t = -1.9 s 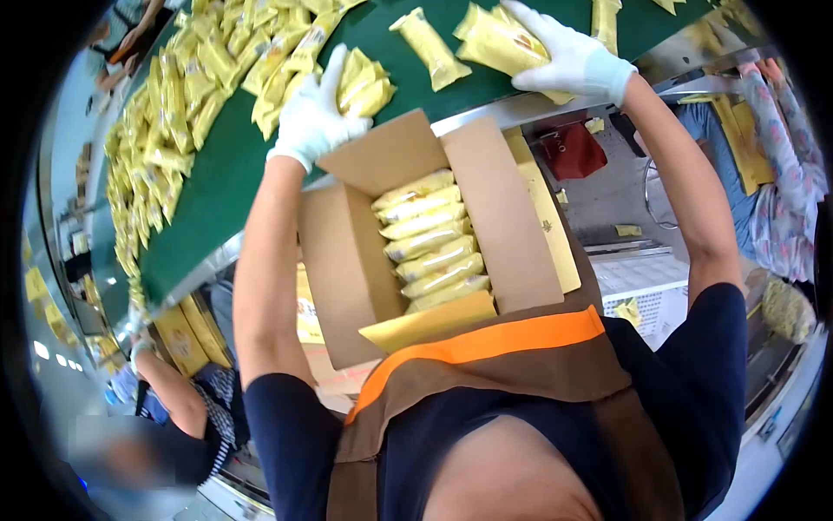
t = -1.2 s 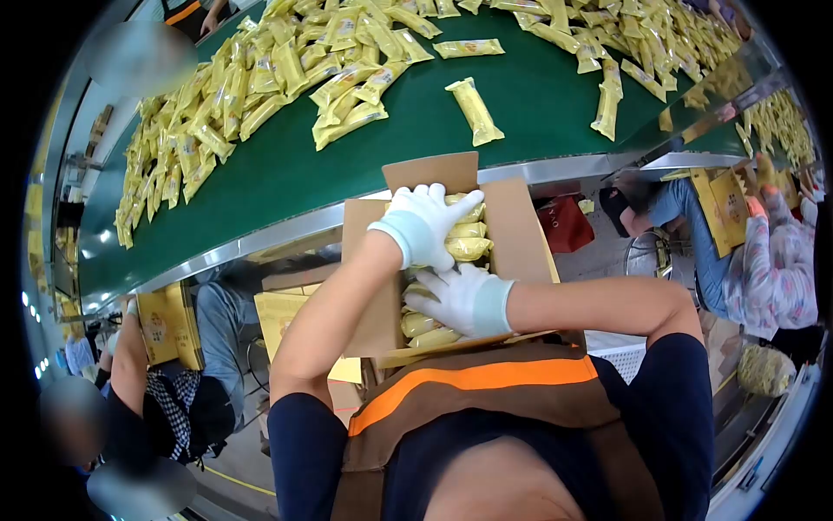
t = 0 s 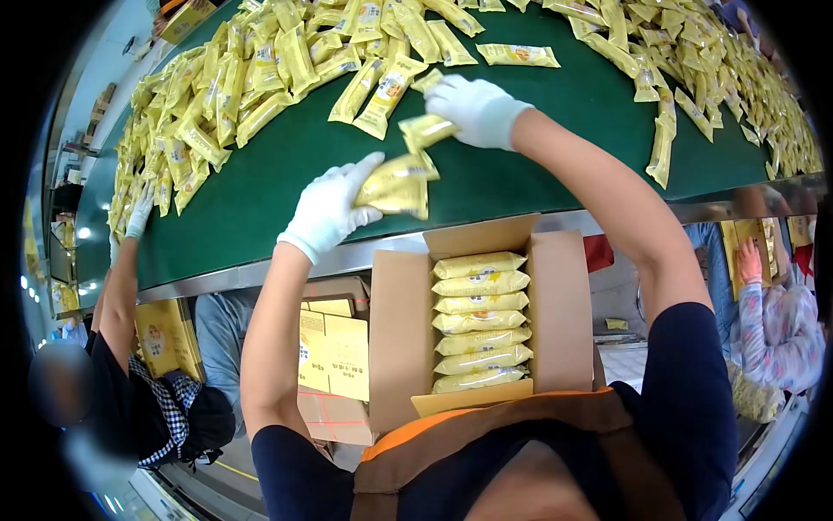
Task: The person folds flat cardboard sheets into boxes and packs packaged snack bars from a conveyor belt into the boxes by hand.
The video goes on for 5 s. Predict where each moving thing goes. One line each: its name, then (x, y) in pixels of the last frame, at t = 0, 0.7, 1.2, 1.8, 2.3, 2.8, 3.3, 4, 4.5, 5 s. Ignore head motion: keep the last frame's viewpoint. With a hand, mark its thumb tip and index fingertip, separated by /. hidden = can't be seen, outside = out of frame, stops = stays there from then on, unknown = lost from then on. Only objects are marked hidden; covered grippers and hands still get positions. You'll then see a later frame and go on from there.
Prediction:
yellow cardboard box: (479, 323) (479, 323) (479, 323) (479, 323) (479, 323) (464, 323) (444, 353) hidden hidden hidden
bunch of yellow snack bars: (394, 185) (358, 184) (368, 190) (372, 197) (328, 217) (485, 309) (486, 390) hidden hidden hidden
bunch of yellow snack bars: (432, 120) (456, 116) (467, 133) (514, 101) (464, 356) (466, 352) (441, 431) hidden hidden hidden
heap of yellow snack bars: hidden hidden hidden hidden hidden (345, 29) (345, 29) (345, 29) (345, 29) (313, 52)
left hand: (379, 217)/(375, 158) (347, 209)/(338, 179) (352, 215)/(347, 179) (359, 226)/(351, 180) (291, 220)/(349, 186) (462, 321)/(495, 286) (313, 288)/(321, 254) (450, 319)/(458, 291) (349, 158)/(336, 119) (230, 127)/(193, 138)
right hand: (458, 122)/(440, 109) (468, 134)/(456, 101) (479, 158)/(471, 120) (524, 118)/(516, 80) (488, 363)/(452, 328) (548, 345)/(515, 337) (561, 404)/(554, 398) unknown

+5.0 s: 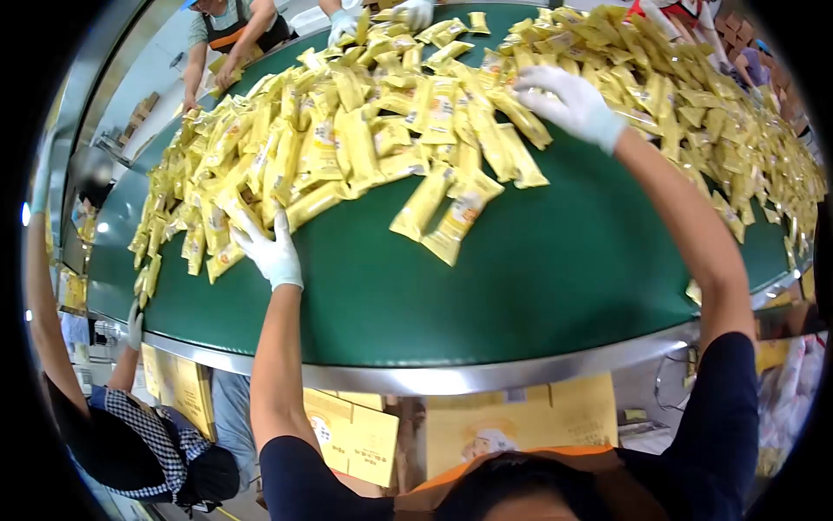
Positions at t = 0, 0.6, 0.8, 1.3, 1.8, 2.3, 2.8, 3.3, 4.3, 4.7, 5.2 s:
yellow cardboard box: (521, 421) (521, 421) (521, 421) (521, 421) (521, 421) (521, 421) (523, 427) (524, 415) (555, 503) (556, 484) (533, 458)
heap of yellow snack bars: (377, 143) (416, 173) (497, 196) (519, 207) (520, 204) (523, 217) (551, 233) stops
left hand: (280, 211)/(236, 210) (339, 202)/(321, 187) (406, 233)/(386, 200) (423, 234)/(401, 202) (409, 237)/(383, 202) (417, 224)/(396, 191) (434, 429)/(419, 406) (438, 455)/(416, 417) outside outside/(584, 518) (521, 496)/(522, 448)
right hand: (529, 102)/(523, 89) (427, 164)/(412, 124) (535, 159)/(516, 133) (615, 89)/(614, 75) (579, 39)/(585, 24) (599, 146)/(589, 120) (627, 400)/(635, 379) (619, 427)/(633, 389) outside (611, 496)/(630, 492) (623, 441)/(619, 421)

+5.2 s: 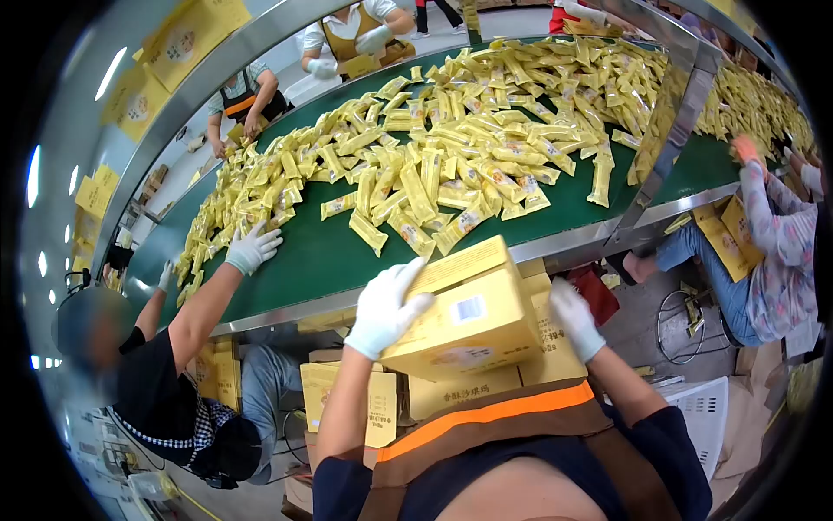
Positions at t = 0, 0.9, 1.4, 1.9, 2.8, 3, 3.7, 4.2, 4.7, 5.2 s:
yellow cardboard box: (462, 313) (471, 327) (482, 327) stops
bunch of yellow snack bars: hidden hidden (458, 218) (498, 221) (526, 177) (507, 222) (548, 227) (518, 211) (539, 192) (540, 207)
bunch of yellow snack bars: hidden hidden (410, 226) (401, 224) (420, 220) (432, 213) (420, 225) (424, 230) (415, 241) (442, 210)
left hand: (429, 297)/(423, 263) (442, 337)/(437, 292) (421, 291)/(404, 260) (405, 245)/(383, 212) (410, 240)/(414, 207) (424, 233)/(422, 207) (419, 239)/(411, 215) (419, 244)/(417, 220) (417, 257)/(407, 221) (443, 221)/(434, 187)
right hand: (545, 300)/(537, 287) (482, 364)/(476, 338) (526, 265)/(516, 247) (512, 226)/(504, 213) (541, 195)/(537, 177) (513, 234)/(517, 216) (550, 243)/(550, 209) (523, 232)/(525, 208) (540, 211)/(551, 186) (544, 222)/(546, 197)

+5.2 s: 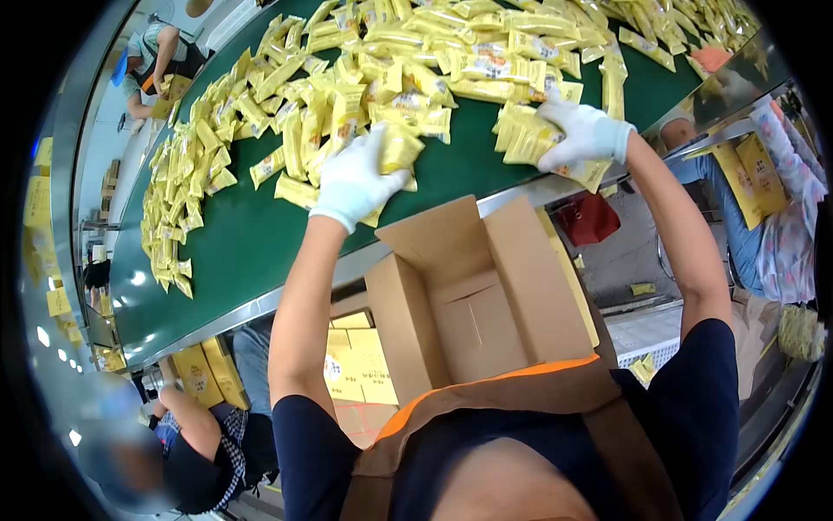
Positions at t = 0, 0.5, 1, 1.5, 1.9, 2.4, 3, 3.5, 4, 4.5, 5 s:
bunch of yellow snack bars: (536, 138) (538, 151) (535, 152) (545, 136) (543, 125) (468, 338) (475, 352) (482, 364) (481, 337) stops
bunch of yellow snack bars: (394, 156) (393, 187) (377, 162) (372, 192) (375, 194) (443, 273) (476, 277) (459, 265) (462, 276) stops
bunch of yellow snack bars: hidden hidden hidden hidden hidden hidden hidden (542, 100) (544, 107) (524, 112) (510, 71)
bunch of yellow snack bars: hidden hidden hidden hidden hidden hidden hidden (410, 122) (435, 143) (470, 129) (403, 156)
left hand: (398, 173)/(378, 125) (392, 218)/(383, 167) (387, 184)/(352, 142) (380, 229)/(361, 172) (381, 232)/(343, 168) (430, 324)/(437, 220) (466, 297)/(477, 248) (465, 305)/(488, 265) (390, 148)/(408, 117) (449, 166)/(444, 112) (401, 182)/(382, 140)
right hand: (545, 165)/(542, 121) (551, 183)/(542, 126) (547, 187)/(541, 127) (549, 174)/(544, 111) (545, 181)/(533, 101) (465, 371)/(435, 322) (492, 369)/(482, 360) (473, 366)/(457, 363) (488, 158)/(489, 134) (527, 113)/(541, 104) (503, 81)/(515, 61)

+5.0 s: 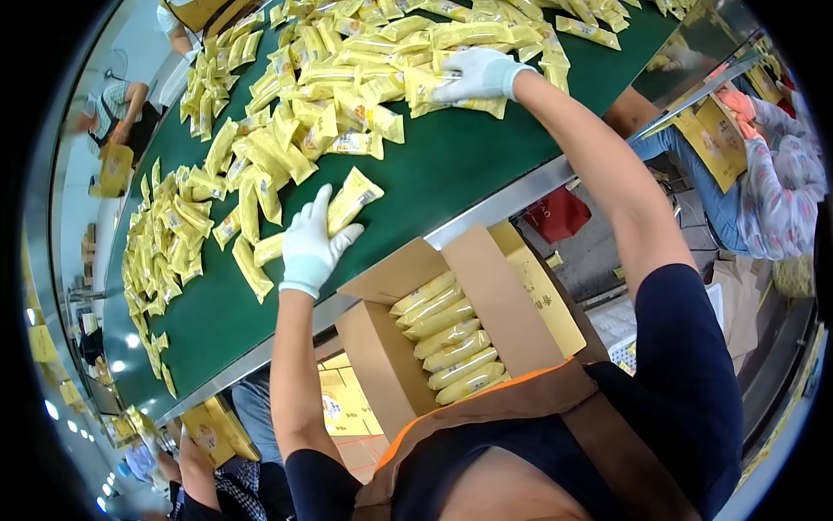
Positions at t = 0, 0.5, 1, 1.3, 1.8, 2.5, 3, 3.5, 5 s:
bunch of yellow snack bars: (442, 91) (464, 135) (463, 70) (478, 112) (483, 132) (468, 163) (415, 361) (448, 389) (456, 361)
bunch of yellow snack bars: (350, 202) (360, 209) (281, 241) (306, 254) (240, 267) (294, 279) (292, 316) (443, 307) (426, 301)
left hand: (353, 227)/(327, 187) (360, 236)/(334, 198) (296, 262)/(277, 223) (319, 281)/(289, 243) (259, 265)/(231, 256) (319, 301)/(257, 263) (325, 369)/(254, 270) (436, 339)/(443, 274) (321, 236)/(303, 189)
right hand: (437, 103)/(449, 77) (478, 162)/(478, 110) (456, 80)/(462, 58) (484, 144)/(485, 95) (490, 160)/(475, 94) (486, 196)/(457, 129) (450, 384)/(403, 346) (481, 403)/(443, 389) (435, 149)/(435, 127)

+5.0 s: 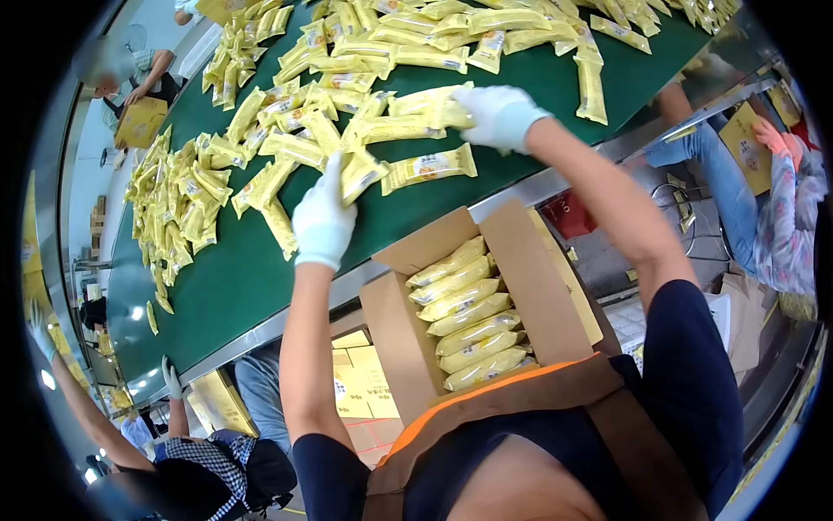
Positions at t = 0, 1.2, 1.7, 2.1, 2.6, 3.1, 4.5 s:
yellow cardboard box: (469, 310) (469, 310) (469, 310) (469, 310) (461, 309) (133, 324) hidden
flat yellow cardboard sheet: (575, 284) (575, 284) (575, 284) (575, 284) (575, 284) (575, 284) (480, 308)
bunch of yellow snack bars: (442, 111) (444, 115) (503, 127) (453, 369) (475, 352) hidden hidden
bunch of yellow snack bars: (358, 173) (346, 228) (321, 240) (468, 279) (473, 299) hidden hidden
left hand: (348, 207)/(333, 158) (354, 248)/(324, 212) (339, 262)/(295, 221) (456, 309)/(458, 251) (481, 318)/(468, 267) (371, 313)/(359, 285) (394, 319)/(385, 305)
right hand: (472, 129)/(472, 107) (442, 140)/(447, 105) (511, 179)/(484, 109) (472, 386)/(438, 345) (525, 309)/(504, 308) unknown

